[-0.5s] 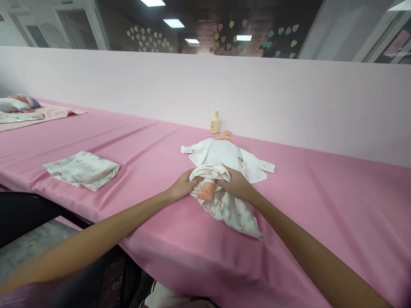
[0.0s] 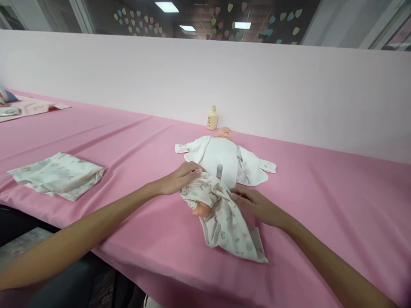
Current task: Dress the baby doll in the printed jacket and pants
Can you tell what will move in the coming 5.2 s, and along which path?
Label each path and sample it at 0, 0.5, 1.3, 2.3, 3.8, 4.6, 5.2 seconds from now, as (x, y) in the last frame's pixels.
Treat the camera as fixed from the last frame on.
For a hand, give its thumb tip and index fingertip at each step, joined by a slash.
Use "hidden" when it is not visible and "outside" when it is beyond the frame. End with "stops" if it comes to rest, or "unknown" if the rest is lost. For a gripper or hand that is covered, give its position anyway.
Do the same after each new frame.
white printed baby pants: (220, 210) (226, 215) (227, 210) (228, 207) (229, 212) (231, 214) (225, 204)
left hand: (201, 172)/(203, 177) (243, 191)/(236, 190) (237, 184)/(239, 180) (223, 209)/(230, 203) (227, 205)/(224, 195) (228, 209)/(224, 200) (225, 193)/(229, 180)
right hand: (230, 195)/(227, 198) (241, 196)/(232, 199) (244, 215)/(237, 213) (246, 224)/(243, 226) (239, 212)/(241, 213) (238, 212)/(234, 202) (238, 201)/(229, 190)

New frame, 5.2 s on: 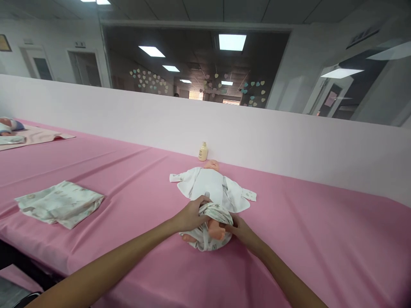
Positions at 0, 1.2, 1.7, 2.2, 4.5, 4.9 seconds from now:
white printed baby pants: (211, 227) (207, 211) (207, 209) (207, 211) (210, 210) (208, 207)
left hand: (210, 217)/(214, 205) (198, 190)/(206, 197) (199, 178)/(194, 188) (201, 178)/(193, 185) (203, 173)/(198, 177) (200, 170)/(199, 170)
right hand: (220, 222)/(214, 215) (222, 194)/(220, 202) (219, 187)/(228, 199) unknown

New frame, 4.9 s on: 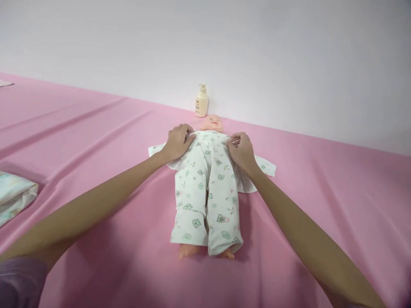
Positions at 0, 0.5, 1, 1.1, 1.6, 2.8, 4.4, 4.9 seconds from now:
white printed baby pants: (207, 187) (206, 186) (204, 189) (205, 189) (206, 182) (204, 198) (207, 192) (211, 187)
left hand: (194, 133)/(193, 134) (175, 247)/(173, 237) (158, 246)/(150, 253) (157, 248)/(152, 253) (199, 251)/(197, 244) (146, 264)/(147, 271) (198, 191)/(204, 199) (194, 170)/(190, 186)
right hand: (230, 139)/(232, 137) (236, 246)/(236, 245) (240, 264)/(241, 272) (221, 263)/(220, 260) (215, 247)/(211, 249) (244, 266)/(248, 280) (214, 200)/(208, 198) (216, 172)/(208, 185)

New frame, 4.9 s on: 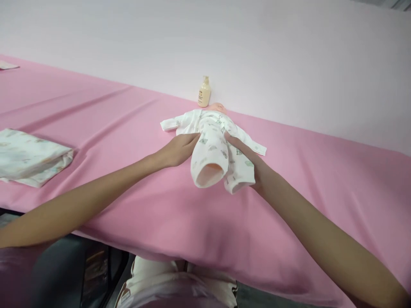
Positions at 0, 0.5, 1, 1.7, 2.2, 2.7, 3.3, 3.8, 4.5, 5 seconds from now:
white printed baby pants: (216, 154) (214, 154) (213, 154) (211, 166) (212, 166) (209, 170) stops
white printed baby jacket: (191, 122) (188, 126) (186, 129) (217, 133) (217, 133) (217, 133) (216, 132) (217, 134) (213, 136) (214, 139)

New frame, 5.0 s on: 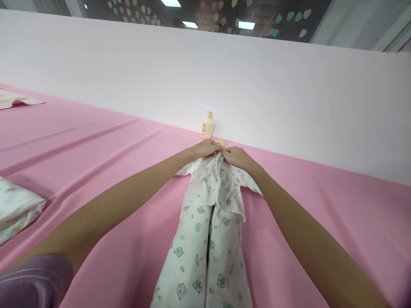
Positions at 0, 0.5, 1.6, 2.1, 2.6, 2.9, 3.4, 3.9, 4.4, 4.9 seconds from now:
white printed baby pants: (207, 248) (207, 248) (207, 248) (207, 248) (207, 248) (207, 248) (193, 270) (191, 268) (199, 246) (202, 242)
left hand: (224, 149)/(217, 149) (182, 176)/(180, 162) (168, 202)/(166, 194) (189, 207)/(185, 207) (176, 211)/(172, 212) (176, 215)/(175, 211) outside/(149, 291) outside outside outside
right hand: (220, 149)/(222, 160) (250, 189)/(249, 181) (262, 224)/(258, 211) (233, 215)/(236, 225) (236, 230)/(249, 238) outside/(203, 303) (195, 301)/outside outside outside outside

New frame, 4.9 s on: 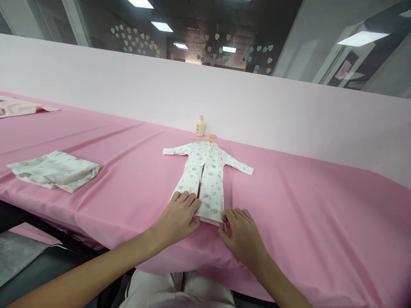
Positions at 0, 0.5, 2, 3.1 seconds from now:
white printed baby pants: (201, 187) (198, 200) stops
left hand: (193, 214)/(195, 213) (201, 167)/(201, 161) (208, 153)/(208, 154) unknown
right hand: (226, 222)/(224, 225) (207, 168)/(211, 166) (212, 152)/(213, 153) (210, 150)/(210, 152)

